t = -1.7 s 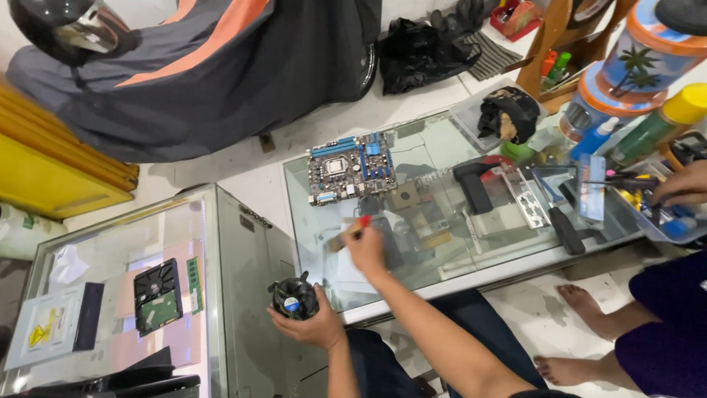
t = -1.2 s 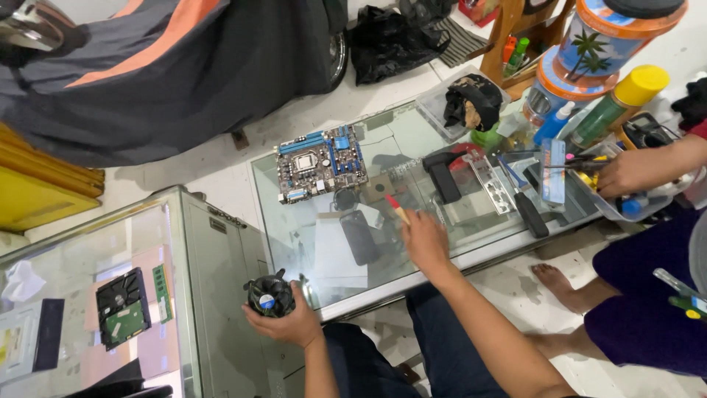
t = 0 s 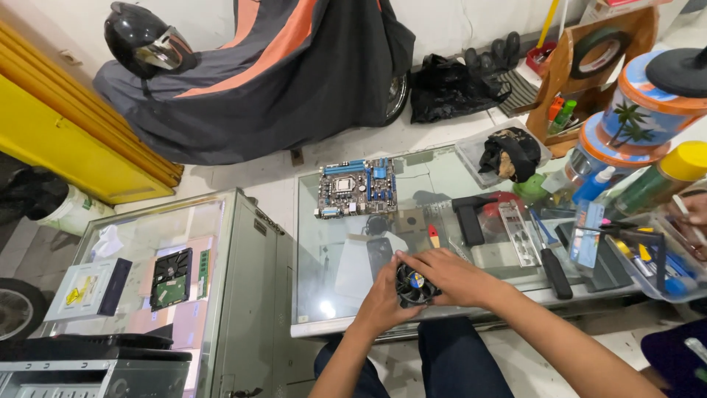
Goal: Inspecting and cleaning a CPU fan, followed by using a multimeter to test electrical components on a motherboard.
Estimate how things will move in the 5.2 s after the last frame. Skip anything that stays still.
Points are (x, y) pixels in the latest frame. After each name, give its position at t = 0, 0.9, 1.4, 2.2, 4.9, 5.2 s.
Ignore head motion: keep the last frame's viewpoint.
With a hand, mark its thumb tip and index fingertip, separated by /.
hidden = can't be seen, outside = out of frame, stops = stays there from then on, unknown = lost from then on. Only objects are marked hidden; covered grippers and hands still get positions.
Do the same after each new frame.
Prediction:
black CPU fan: (415, 284) (432, 176) stops
left hand: (425, 306)/(396, 256) (377, 267)/(342, 245) (375, 266)/(343, 244) (351, 377)/(311, 376) unknown
right hand: (428, 305)/(398, 253) (412, 185)/(453, 154) (426, 292)/(434, 271) (428, 342)/(458, 320) (431, 330)/(460, 327) (426, 329)/(456, 322)

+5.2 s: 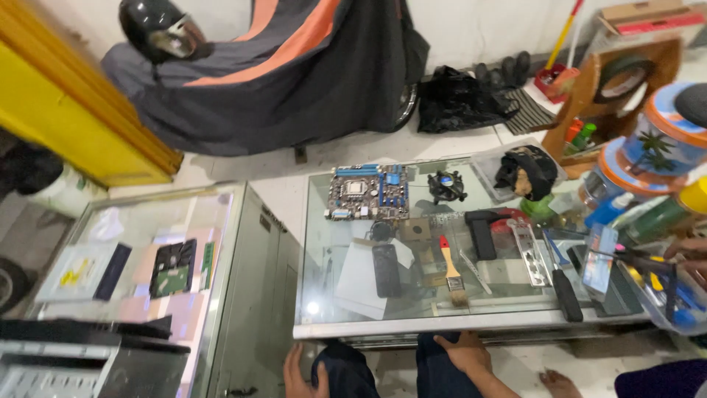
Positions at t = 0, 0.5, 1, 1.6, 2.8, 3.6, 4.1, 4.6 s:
brown and blue motherboard: (368, 192) (368, 192) (368, 193) (377, 220) (372, 257) stops
left hand: (314, 352)/(296, 336) (313, 286)/(279, 280) (312, 284)/(285, 279) (313, 283)/(287, 278) (313, 283)/(288, 279) (318, 282)/(292, 279) stops
right hand: (434, 334)/(463, 330) (414, 361)/(409, 346) (363, 222)/(362, 205) (357, 252)/(362, 240) (395, 299)/(394, 283) (461, 292)/(462, 280) (608, 305)/(615, 299) outside

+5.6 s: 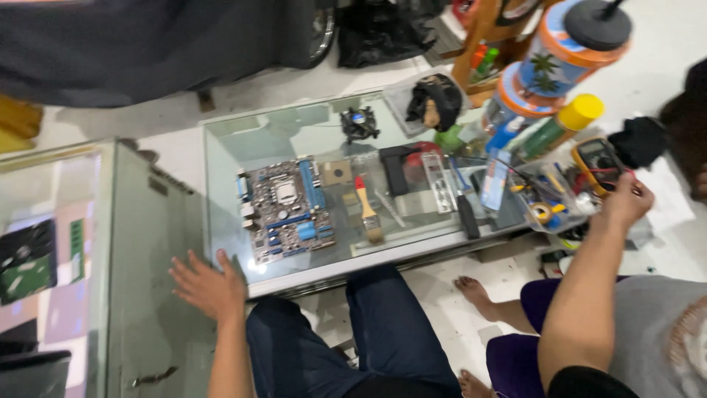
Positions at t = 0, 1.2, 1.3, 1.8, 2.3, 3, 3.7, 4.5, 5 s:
yellow and black multimeter: (600, 166) (363, 303) (352, 315) (317, 354) (253, 354) (301, 328) (337, 230) (366, 213) (368, 211)
red test probe with lead: hidden (387, 320) (375, 334) (336, 379) (288, 376) (347, 350) (357, 343) (316, 391) outside
black test probe with lead: hidden (381, 301) (370, 313) (402, 314) (438, 316) (436, 285) (367, 222) (389, 193) (387, 195)
left hand: (218, 252)/(187, 254) (368, 304)/(347, 271) (354, 314)/(333, 281) (326, 348)/(296, 317) (243, 344)/(243, 332) (293, 321)/(285, 312) (371, 343)/(374, 338) (329, 396)/(318, 396) outside
right hand: (631, 172)/(638, 182) (396, 320)/(393, 303) (381, 334)/(389, 304) (346, 365)/(343, 350) (456, 329)/(453, 321) (429, 295)/(425, 289) (350, 233)/(358, 238) (372, 212)/(387, 215) (377, 211)/(388, 209)

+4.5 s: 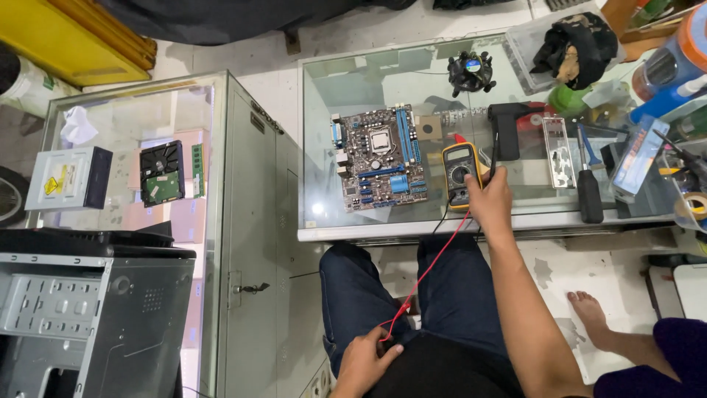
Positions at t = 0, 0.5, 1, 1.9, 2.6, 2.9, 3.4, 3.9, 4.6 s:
red test probe with lead: (386, 338) (288, 385) (297, 391) (335, 191) (326, 183) (324, 182) (326, 184) (332, 195) (408, 251)
black test probe with lead: (494, 157) (491, 160) (505, 172) (466, 213) (430, 187) (422, 190) (429, 194) (438, 199) (416, 240)
left hand: (398, 346)/(387, 343) (291, 380)/(288, 396) (291, 377)/(293, 369) (329, 201)/(339, 217) (322, 191)/(325, 184) (320, 192)/(321, 180) (315, 200)/(323, 194) (334, 200)/(337, 191) (413, 229)/(407, 235)
right hand: (470, 176)/(485, 181) (475, 176)/(490, 175) (511, 191)/(500, 198) (483, 209)/(466, 210) (427, 184)/(432, 187) (416, 186)/(423, 189) (423, 191)/(430, 190) (425, 194)/(429, 192) (468, 187)/(465, 184)

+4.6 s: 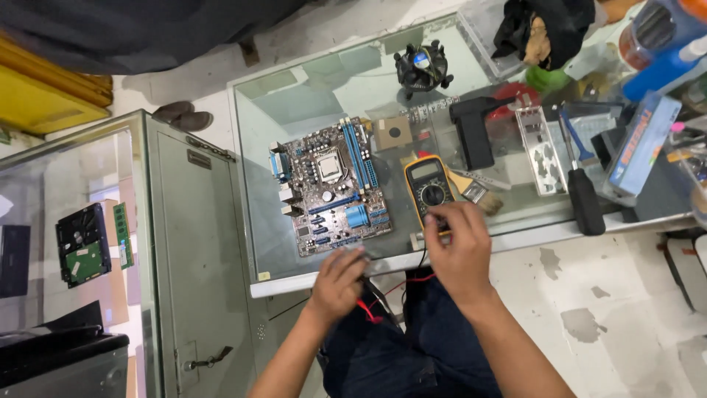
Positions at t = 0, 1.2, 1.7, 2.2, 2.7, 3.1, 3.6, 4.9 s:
yellow and black multimeter: (431, 193) (421, 184) (417, 204) (420, 196) (420, 194) (418, 194) (421, 192) (434, 196)
red test probe with lead: (365, 307) (413, 239) (412, 244) (413, 244) (410, 244) (410, 244) (412, 244) (387, 284)
black test probe with lead: (373, 292) (424, 221) (426, 231) (427, 230) (426, 229) (425, 228) (428, 227) (396, 270)
left hand: (368, 278)/(362, 286) (410, 235)/(409, 238) (407, 239)/(408, 240) (407, 242)/(407, 242) (404, 240)/(405, 241) (405, 242)/(407, 237) (405, 243)/(408, 237) (392, 274)/(386, 279)
right hand: (426, 220)/(421, 217) (432, 187)/(437, 200) (445, 213)/(446, 211) (431, 205)/(436, 201) (424, 202)/(433, 199) (424, 202)/(431, 199) (426, 201)/(432, 203) (389, 270)/(382, 261)

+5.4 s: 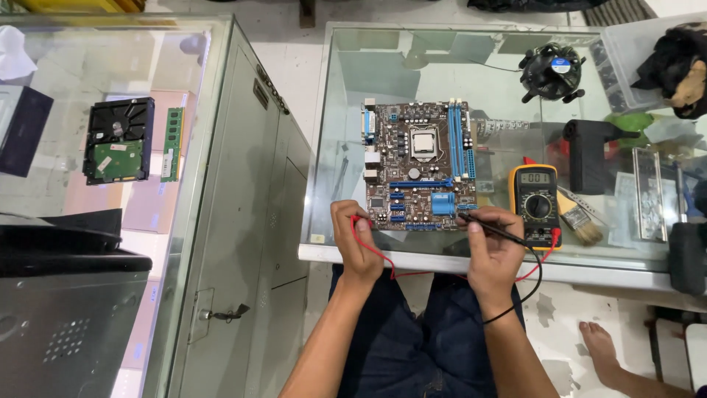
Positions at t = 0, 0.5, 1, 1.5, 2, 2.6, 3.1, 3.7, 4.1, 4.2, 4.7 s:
red test probe with lead: (357, 223) (398, 193) (403, 191) (409, 191) (410, 190) (410, 189) (406, 218) (389, 241) (403, 205) (411, 189) (399, 198)
black test probe with lead: (494, 229) (450, 209) (451, 210) (454, 223) (449, 207) (447, 202) (447, 197) (445, 197) (447, 199) (448, 198) (482, 202)
left hand: (359, 222)/(370, 223) (389, 204)/(395, 190) (395, 205)/(399, 193) (405, 208)/(406, 191) (410, 210)/(408, 190) (410, 210)/(408, 186) (398, 243)/(402, 221) (373, 268)/(383, 242) (390, 225)/(397, 209) (400, 206)/(404, 197) (393, 199)/(398, 191)
right hand: (475, 220)/(483, 222) (440, 202)/(444, 201) (436, 202)/(440, 203) (440, 220)/(443, 212) (435, 206)/(441, 196) (433, 198)/(437, 192) (434, 191)/(436, 186) (435, 190)/(432, 187) (433, 188)/(433, 184) (435, 187)/(436, 185) (465, 192)/(468, 195)

